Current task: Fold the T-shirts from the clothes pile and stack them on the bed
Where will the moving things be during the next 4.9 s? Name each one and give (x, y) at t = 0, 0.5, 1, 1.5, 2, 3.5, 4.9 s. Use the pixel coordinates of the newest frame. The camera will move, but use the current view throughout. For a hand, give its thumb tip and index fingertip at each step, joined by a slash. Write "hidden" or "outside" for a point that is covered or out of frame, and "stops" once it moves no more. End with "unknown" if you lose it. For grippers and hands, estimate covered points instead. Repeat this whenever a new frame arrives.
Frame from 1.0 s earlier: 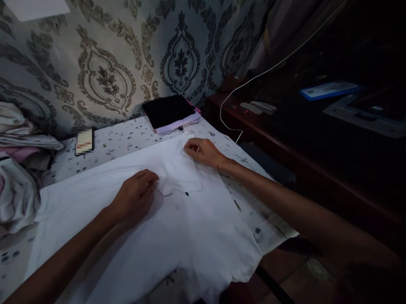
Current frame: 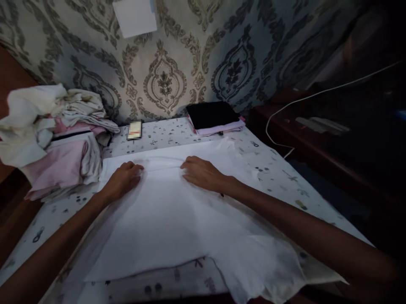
white T-shirt: (184, 209) (171, 206) (170, 206) (175, 204) (170, 204) (176, 187) (179, 200)
left hand: (137, 176)/(142, 171) (127, 178)/(133, 174) (106, 179)/(112, 178) (134, 163)/(131, 154) (124, 165)/(121, 156) (238, 154)/(230, 159) (163, 176)/(167, 167)
right hand: (186, 175)/(183, 174) (189, 169)/(180, 171) (189, 169)/(180, 170) (201, 145)/(201, 140) (230, 136)/(224, 133) (231, 139)/(225, 137) (202, 158)/(199, 153)

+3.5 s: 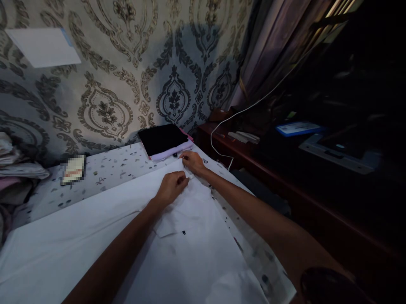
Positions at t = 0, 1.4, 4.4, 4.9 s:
white T-shirt: (130, 236) (135, 257) (104, 238) (105, 240)
left hand: (188, 179)/(182, 186) (105, 234)/(113, 216) unknown
right hand: (183, 161)/(178, 159) (157, 190)/(155, 182) (206, 205)/(205, 202) (207, 208)/(210, 214)

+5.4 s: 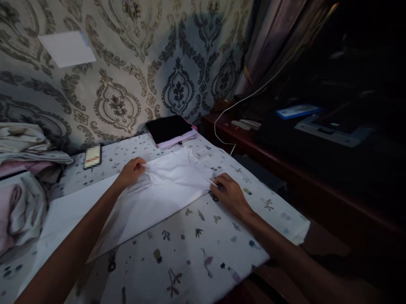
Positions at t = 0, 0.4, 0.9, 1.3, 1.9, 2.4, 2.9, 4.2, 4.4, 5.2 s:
white T-shirt: (130, 204) (138, 203) (144, 200) (142, 195) (142, 196) (148, 194) (152, 192) (149, 185) (148, 185) (146, 199)
left hand: (144, 167)/(146, 165) (160, 163)/(152, 167) (164, 161)/(160, 165) (162, 159)/(159, 163) (159, 164)/(154, 168) (167, 161)/(166, 155) (183, 149)/(188, 149) (208, 177)/(208, 180) (207, 173)/(210, 174) (108, 177)/(110, 177)
right hand: (212, 184)/(214, 190) (212, 184)/(213, 190) (217, 183)/(215, 186) (215, 180)/(214, 183) (215, 178)/(212, 181) (221, 186)/(213, 183) (218, 182)/(217, 184) (218, 182)/(217, 184) (220, 184)/(221, 186) (183, 148)/(184, 150)

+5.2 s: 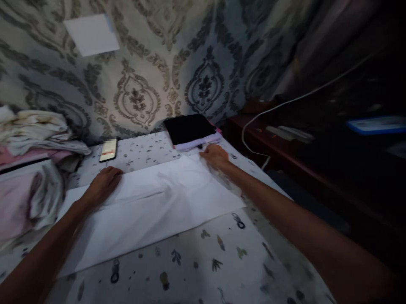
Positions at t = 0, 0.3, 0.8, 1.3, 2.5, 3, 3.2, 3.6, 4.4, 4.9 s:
white T-shirt: (155, 204) (154, 203) (149, 203) (141, 205) (145, 204) (154, 229) (154, 230) (151, 235) (143, 232) (132, 235)
left hand: (120, 175)/(122, 174) (94, 182)/(94, 185) (93, 180)/(90, 185) (81, 199)/(83, 190) (50, 221)/(48, 227) unknown
right hand: (202, 153)/(204, 155) (202, 152)/(202, 154) (204, 150)/(203, 153) (205, 166)/(211, 166) (207, 176)/(212, 172) (221, 209)/(224, 211) unknown

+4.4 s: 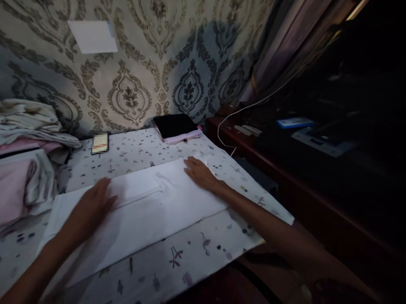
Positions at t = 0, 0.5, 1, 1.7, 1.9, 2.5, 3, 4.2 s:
white T-shirt: (143, 207) (133, 210) (132, 210) (137, 207) (137, 208) (144, 207) (137, 209) (152, 204)
left hand: (113, 198)/(111, 184) (185, 187)/(182, 172) (181, 184)/(180, 173) (186, 183)/(185, 171) (181, 186)/(180, 172) (180, 182)/(179, 169) (185, 186)/(182, 172) (61, 200)/(71, 194)
right hand: (186, 169)/(184, 161) (189, 162)/(185, 160) (187, 160)/(185, 162) (192, 175)/(188, 176) (193, 177)/(189, 177) (231, 178)/(224, 178) (207, 183)/(199, 177) (28, 298)/(18, 291)

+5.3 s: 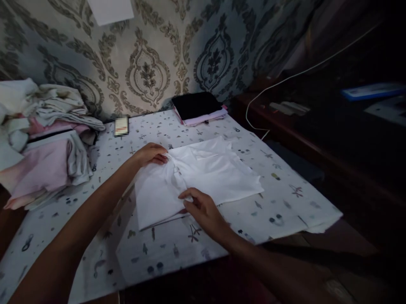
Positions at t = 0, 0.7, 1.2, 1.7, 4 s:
white T-shirt: (193, 179) (190, 180) (191, 180) (191, 176) (218, 173)
left hand: (171, 153)/(167, 153) (165, 152)/(166, 147) (171, 190)/(170, 172) (186, 223)/(195, 202) (219, 160)/(213, 147)
right hand: (183, 201)/(179, 200) (188, 202)/(181, 185) (185, 177)/(179, 176) (161, 162)/(161, 153) unknown

